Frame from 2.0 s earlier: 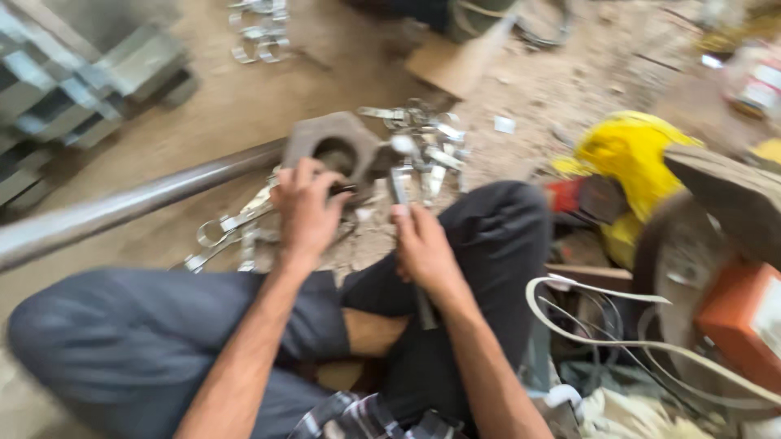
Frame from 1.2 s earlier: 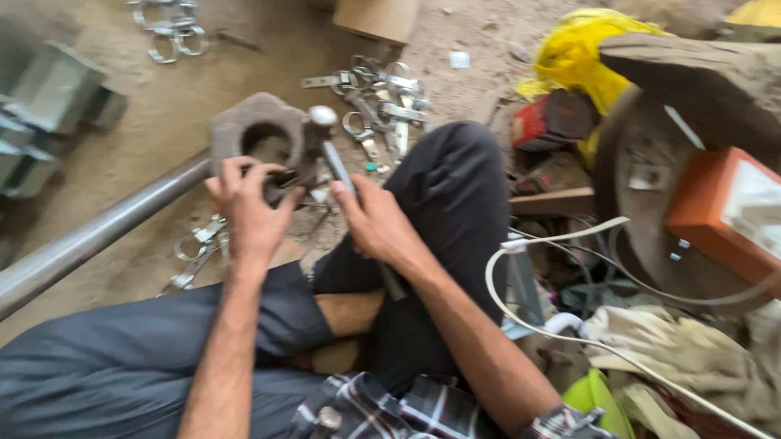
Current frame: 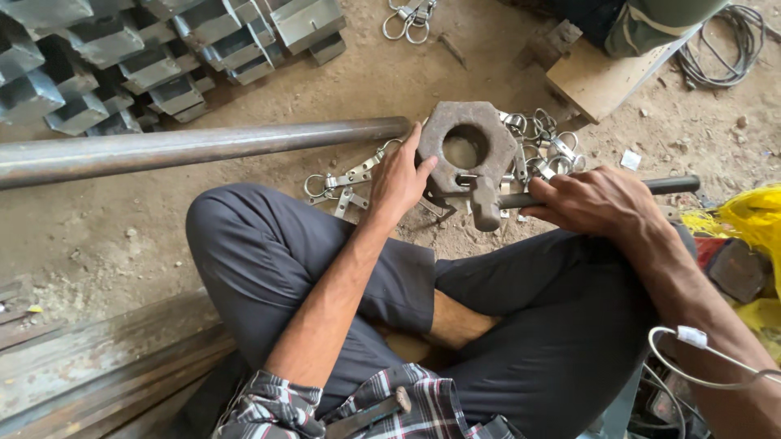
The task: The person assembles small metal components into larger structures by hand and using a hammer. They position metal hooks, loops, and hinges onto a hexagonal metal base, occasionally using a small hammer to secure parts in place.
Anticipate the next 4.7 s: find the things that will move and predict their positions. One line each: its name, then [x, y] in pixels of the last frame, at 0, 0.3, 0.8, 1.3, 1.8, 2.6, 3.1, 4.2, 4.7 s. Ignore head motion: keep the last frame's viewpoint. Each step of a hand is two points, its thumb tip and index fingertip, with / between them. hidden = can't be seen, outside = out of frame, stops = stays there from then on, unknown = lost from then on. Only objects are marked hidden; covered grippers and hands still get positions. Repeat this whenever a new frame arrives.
steel hammer with dark handle: [549, 196] [537, 196] [551, 177] [563, 156] [569, 151] [567, 152] [548, 186] [551, 182] [552, 173]
left hand: [436, 158]/[414, 121] [439, 156]/[417, 117] [437, 158]/[416, 120] [441, 157]/[422, 112] [472, 187]/[466, 174] [476, 183]/[465, 164] [445, 159]/[420, 110] stops
right hand: [529, 210]/[554, 195] [515, 208]/[538, 193] [527, 187]/[549, 171] [536, 161]/[564, 162] [543, 154]/[573, 151] [541, 153]/[572, 158] [522, 199]/[553, 188] [526, 190]/[549, 183] [531, 176]/[551, 177]

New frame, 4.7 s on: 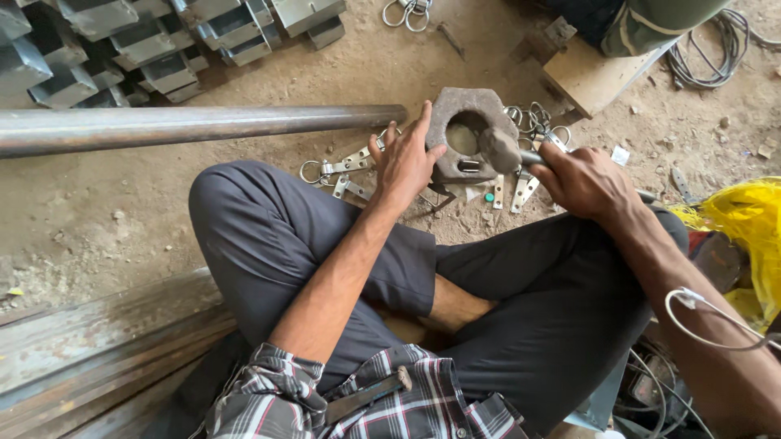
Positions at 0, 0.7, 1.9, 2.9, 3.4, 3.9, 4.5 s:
steel hammer with dark handle: [552, 165] [557, 150] [558, 153] [567, 143] [560, 154] [546, 188] [542, 178]
left hand: [446, 148]/[425, 100] [443, 149]/[425, 100] [445, 149]/[427, 101] [470, 174]/[463, 163] [450, 144]/[442, 108] [443, 136]/[426, 102] [444, 134]/[429, 103]
right hand: [531, 167]/[549, 169] [538, 153]/[551, 164] [536, 156]/[562, 159] [540, 144]/[572, 155] [532, 155]/[562, 160] [523, 205]/[543, 182] [518, 188]/[544, 177]

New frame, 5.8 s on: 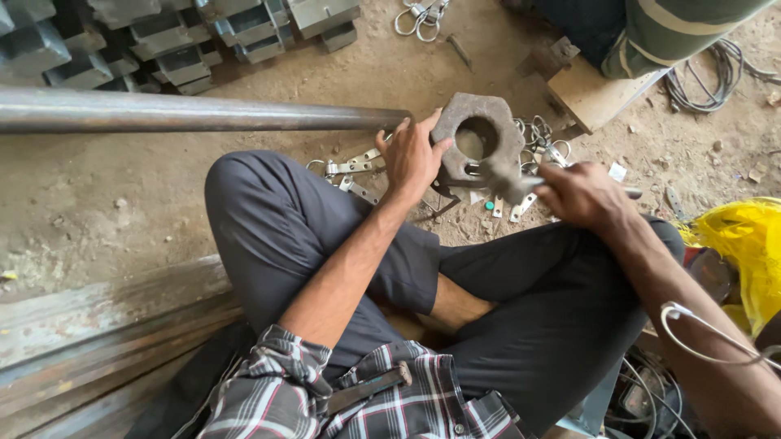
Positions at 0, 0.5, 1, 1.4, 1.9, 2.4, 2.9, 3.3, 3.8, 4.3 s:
steel hammer with dark handle: [547, 184] [561, 162] [561, 156] [550, 168] [553, 160] [546, 168] [556, 164] [565, 156] [553, 172] [543, 189]
left hand: [450, 143]/[434, 110] [457, 195]/[456, 136] [457, 197]/[451, 151] [461, 199]/[450, 149] [470, 192]/[464, 179] [473, 188]/[467, 167] [472, 198]/[462, 152] [457, 202]/[448, 135] [458, 112]/[460, 103] [458, 109]/[459, 100]
right hand: [536, 184]/[543, 184] [536, 158]/[560, 161] [536, 152]/[555, 159] [522, 164]/[548, 165] [531, 157]/[556, 164] [518, 167]/[548, 167] [525, 163]/[552, 158] [547, 147]/[559, 151] [518, 173]/[524, 153] [506, 205]/[526, 188]

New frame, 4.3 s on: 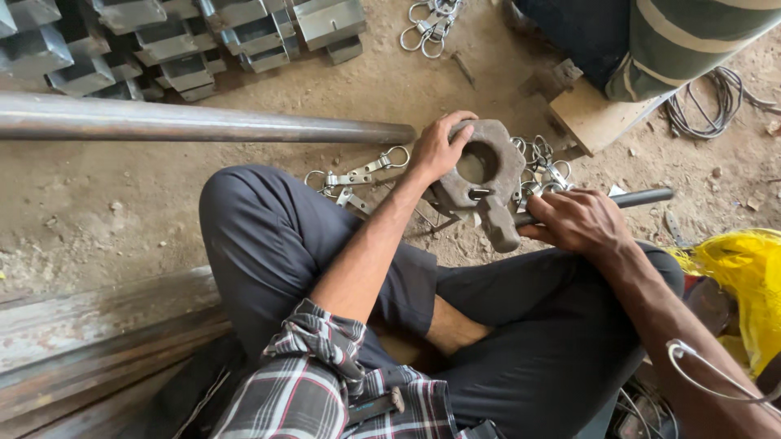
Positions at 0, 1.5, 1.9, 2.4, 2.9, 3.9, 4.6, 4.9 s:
steel hammer with dark handle: [556, 213] [553, 211] [552, 214] [597, 184] [597, 188] [585, 191] [565, 203] [554, 210]
left hand: [471, 127]/[472, 117] [476, 129]/[478, 117] [474, 129]/[476, 117] [487, 187]/[486, 172] [487, 210]/[482, 195] [468, 168]/[464, 139] [462, 150]/[449, 110] [463, 151]/[451, 111]
right hand: [517, 228]/[539, 210] [517, 210]/[539, 206] [515, 214]/[539, 210] [562, 167]/[582, 183] [561, 168]/[585, 183] [551, 175]/[573, 194] [526, 199]/[550, 202] [519, 218]/[540, 208]

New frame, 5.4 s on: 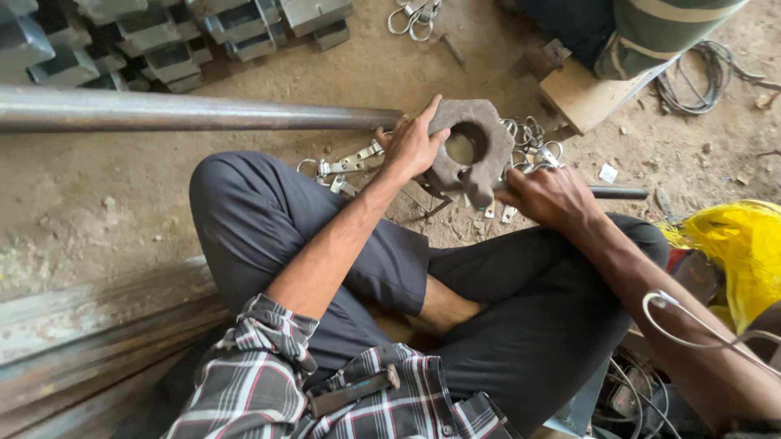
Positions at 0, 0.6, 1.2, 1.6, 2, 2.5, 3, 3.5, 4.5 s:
steel hammer with dark handle: [537, 188] [570, 166] [569, 164] [568, 161] [570, 161] [567, 166] [580, 126] [528, 195] [497, 219]
small folded metal clip: [463, 176] [471, 176] [470, 176] [466, 179] [470, 159] [471, 153] [467, 163] [474, 171] [470, 177]
left hand: [448, 136]/[435, 97] [474, 191]/[468, 177] [471, 186]/[459, 172] [463, 188]/[453, 168] [466, 164]/[460, 156] [468, 165]/[467, 139] [462, 173]/[473, 157] [476, 177]/[473, 164] [467, 193]/[467, 138]
right hand: [501, 192]/[518, 180] [530, 155]/[558, 165] [530, 152]/[556, 166] [532, 148]/[558, 166] [532, 149]/[561, 162] [532, 153]/[556, 166] [558, 93]/[557, 119] [536, 168]/[521, 172] [492, 196]/[494, 194]

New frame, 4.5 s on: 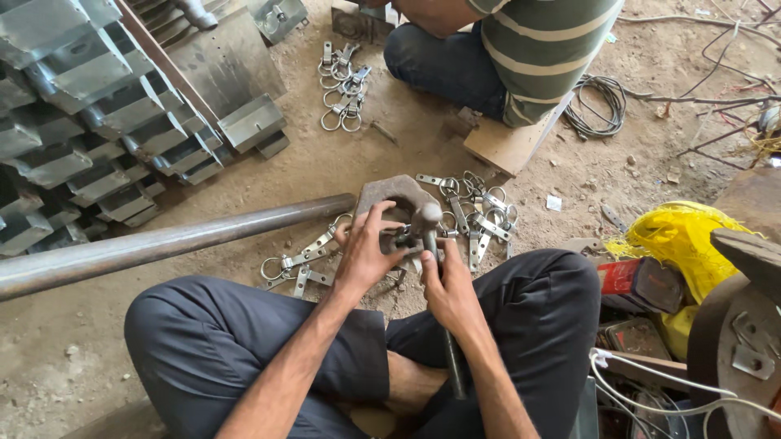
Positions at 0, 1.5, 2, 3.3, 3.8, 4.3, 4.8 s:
steel hammer with dark handle: [436, 271] [443, 263] [441, 265] [443, 256] [439, 254] [425, 267] [427, 263]
left hand: [407, 252]/[393, 204] [408, 259]/[402, 223] [404, 264]/[385, 201] [405, 257]/[397, 228] [409, 260]/[381, 190] [409, 259]/[376, 186] [409, 251]/[376, 183]
right hand: [425, 252]/[428, 249] [430, 243]/[432, 243] [427, 242]/[426, 254] [431, 251]/[433, 255] [435, 239]/[427, 259] [424, 240]/[426, 250] [412, 241]/[417, 253]

